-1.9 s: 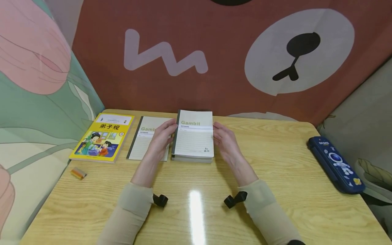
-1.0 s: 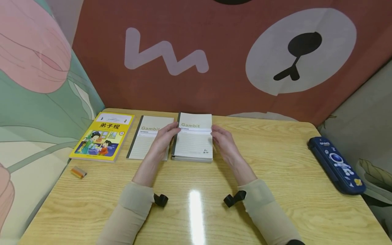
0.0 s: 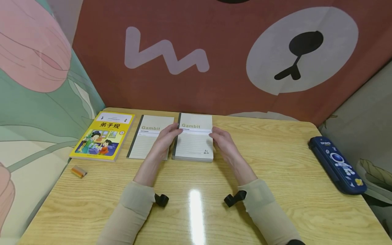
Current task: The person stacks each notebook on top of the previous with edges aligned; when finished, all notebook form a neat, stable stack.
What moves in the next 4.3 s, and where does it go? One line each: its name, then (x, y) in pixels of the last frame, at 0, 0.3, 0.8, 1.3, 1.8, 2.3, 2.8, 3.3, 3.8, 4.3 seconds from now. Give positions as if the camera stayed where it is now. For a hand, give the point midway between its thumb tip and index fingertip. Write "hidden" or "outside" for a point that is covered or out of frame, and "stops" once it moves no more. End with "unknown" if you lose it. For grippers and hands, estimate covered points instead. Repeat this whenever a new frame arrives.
right hand: (213, 130) (213, 131) (212, 132) (216, 129) (209, 120) (177, 119) (162, 124) (163, 127) (168, 129) (171, 131)

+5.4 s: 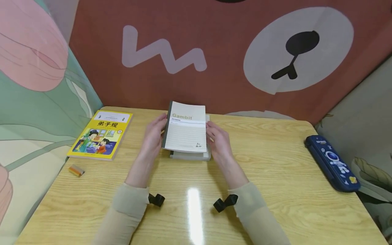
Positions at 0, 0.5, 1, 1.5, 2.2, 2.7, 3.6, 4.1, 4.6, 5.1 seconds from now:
white Gambit notebook with dark spine: (186, 127) (192, 128) (192, 129) (192, 131) (192, 132) (192, 133) (193, 133) (192, 133) (192, 133) hidden
left hand: (168, 116) (174, 117) (176, 119) (176, 121) (177, 123) stops
right hand: (208, 125) (215, 126) (216, 127) (215, 128) stops

